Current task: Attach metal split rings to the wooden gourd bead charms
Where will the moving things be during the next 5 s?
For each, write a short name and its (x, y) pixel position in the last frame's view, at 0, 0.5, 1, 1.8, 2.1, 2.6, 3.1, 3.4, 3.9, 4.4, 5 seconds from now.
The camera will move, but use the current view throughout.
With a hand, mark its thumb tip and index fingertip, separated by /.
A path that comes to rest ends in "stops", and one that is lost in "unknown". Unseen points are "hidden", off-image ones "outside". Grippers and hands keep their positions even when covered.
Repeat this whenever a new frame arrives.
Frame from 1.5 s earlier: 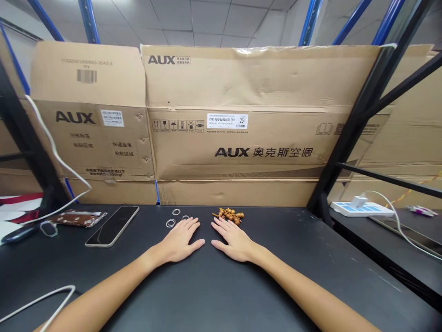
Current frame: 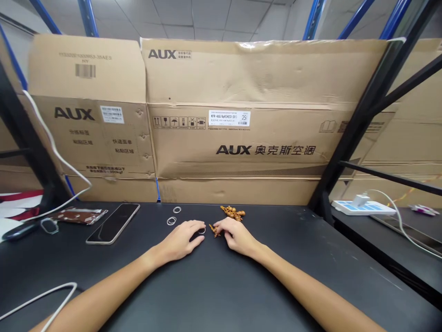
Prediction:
wooden gourd bead charm: (215, 231) (218, 232) (217, 232) (216, 240) (216, 239) (214, 240) (213, 240) (213, 241) (214, 242) (213, 242) (205, 238)
left hand: (204, 237)/(209, 228) (201, 234)/(202, 230) (204, 231)/(204, 234) (207, 229)/(203, 233) (207, 231)/(207, 233) (210, 234)/(210, 240) (211, 236)/(211, 235) (211, 237)/(212, 236) (209, 233)/(207, 238) (207, 232)/(205, 238) (207, 230)/(201, 235)
right hand: (226, 232)/(215, 236) (214, 235)/(216, 236) (214, 233)/(213, 233) (212, 230)/(214, 234) (212, 231)/(213, 236) (210, 234)/(211, 237) (209, 233)/(211, 234) (210, 233)/(211, 234) (209, 233)/(211, 234) (209, 233)/(212, 231) (203, 245)/(207, 237)

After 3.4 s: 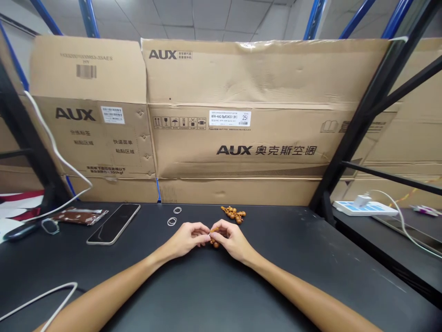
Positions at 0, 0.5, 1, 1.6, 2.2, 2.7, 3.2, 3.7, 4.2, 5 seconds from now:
wooden gourd bead charm: (214, 242) (215, 243) (213, 242) (205, 239) (213, 238) (214, 236) (215, 237) (212, 234) (215, 233) (222, 225)
left hand: (212, 237)/(213, 237) (209, 233)/(208, 239) (208, 232)/(206, 239) (207, 231)/(202, 236) (208, 232)/(212, 227) (209, 234)/(217, 226) (213, 239)/(216, 230) (210, 239)/(212, 236) (209, 242)/(213, 234) (205, 239)/(209, 238)
right hand: (210, 233)/(212, 235) (209, 233)/(212, 234) (209, 234)/(213, 232) (204, 246)/(208, 237) (214, 243)/(212, 246) (216, 240)/(211, 240) (217, 239)/(215, 240) (212, 232)/(214, 239) (212, 230)/(213, 235) (218, 226)/(221, 225)

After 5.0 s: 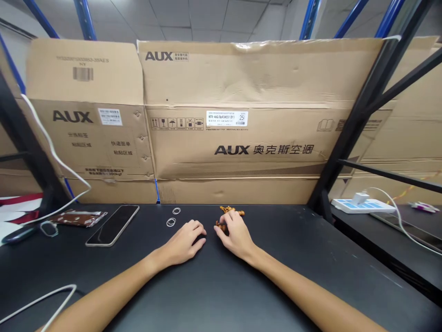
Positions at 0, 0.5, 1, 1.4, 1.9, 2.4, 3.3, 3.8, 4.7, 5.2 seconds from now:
metal split ring: (171, 222) (171, 222) (171, 222) (171, 222) (171, 222) (185, 225) (210, 229) (211, 228) (203, 235) (203, 235)
metal split ring: hidden hidden hidden hidden (171, 221) (180, 224) (198, 230) (193, 227) (186, 222) (186, 222)
wooden gourd bead charm: (220, 225) (218, 225) (202, 205) stops
left hand: (204, 239)/(208, 238) (205, 238)/(206, 236) (203, 238)/(204, 225) (204, 238)/(204, 225) (202, 235)/(198, 223) (203, 237)/(202, 224) (201, 234)/(200, 233) (199, 230)/(196, 219) (205, 239)/(204, 242) (204, 237)/(205, 233)
right hand: (217, 226)/(219, 225) (218, 230)/(220, 234) (210, 242)/(209, 224) unknown

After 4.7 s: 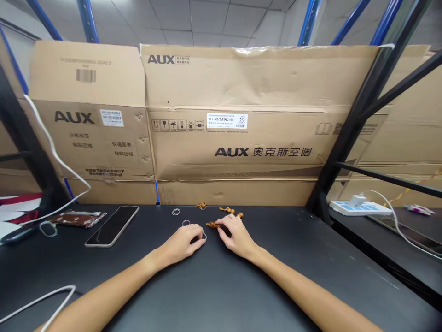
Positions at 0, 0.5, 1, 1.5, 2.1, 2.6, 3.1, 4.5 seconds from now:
wooden gourd bead charm: (214, 225) (215, 234) (208, 236) (209, 236) (211, 237) (212, 239) (211, 239) (207, 243)
left hand: (205, 240)/(203, 243) (204, 238)/(205, 234) (202, 236)/(202, 234) (206, 235)/(206, 233) (206, 235)/(209, 236) (208, 238)/(210, 239) (205, 240)/(210, 240) (207, 239)/(207, 238)
right hand: (221, 228)/(215, 226) (214, 236)/(214, 233) (211, 237)/(210, 239) (212, 235)/(210, 237) (213, 237)/(209, 238) (211, 239)/(211, 240) (211, 239)/(211, 241) (211, 240)/(208, 242)

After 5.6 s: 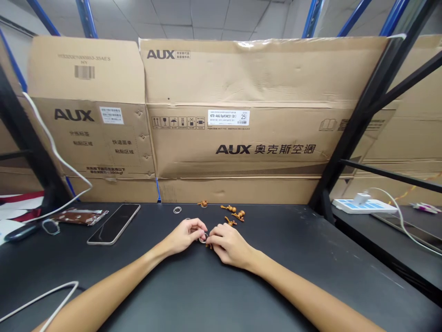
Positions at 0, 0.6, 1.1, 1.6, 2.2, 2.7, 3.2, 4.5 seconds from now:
wooden gourd bead charm: (209, 244) (212, 237) (214, 237) (212, 237) (214, 236) (214, 234) (216, 233) (212, 233)
left hand: (206, 231)/(206, 233) (207, 234)/(205, 238) (207, 238)/(203, 241) (206, 235)/(205, 240) (206, 238)/(205, 242) (206, 237)/(206, 242) (206, 239)/(209, 243) (208, 241)/(207, 244)
right hand: (215, 243)/(208, 246) (214, 235)/(214, 235) (214, 237)/(214, 237) (212, 238)/(212, 237) (214, 234)/(214, 234) (214, 233)/(214, 233) (217, 229)/(216, 231) (212, 237)/(216, 244)

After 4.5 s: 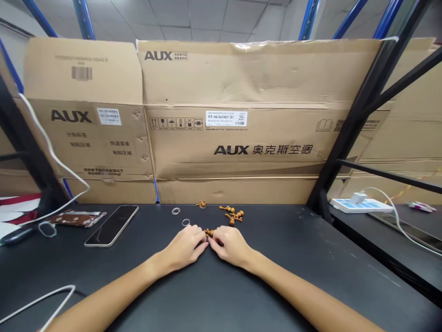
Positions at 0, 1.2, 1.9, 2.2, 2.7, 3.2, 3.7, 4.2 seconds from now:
metal split ring: (186, 222) (186, 222) (194, 227) (198, 229) (201, 230) (205, 231) (207, 233) (208, 234)
wooden gourd bead charm: (210, 233) (205, 208) stops
wooden gourd bead charm: (231, 219) (231, 219) (220, 225) (215, 228) (215, 235) (214, 237) (216, 245) (217, 244)
left hand: (207, 242)/(205, 245) (205, 241)/(209, 229) (205, 240)/(207, 226) (199, 232)/(203, 229) (200, 232)/(203, 236) (205, 230)/(206, 236) (207, 233)/(207, 240) (209, 238)/(207, 246)
right hand: (211, 238)/(214, 244) (211, 241)/(207, 227) (221, 229)/(216, 225) (218, 233)/(212, 227) (215, 235)/(214, 238) stops

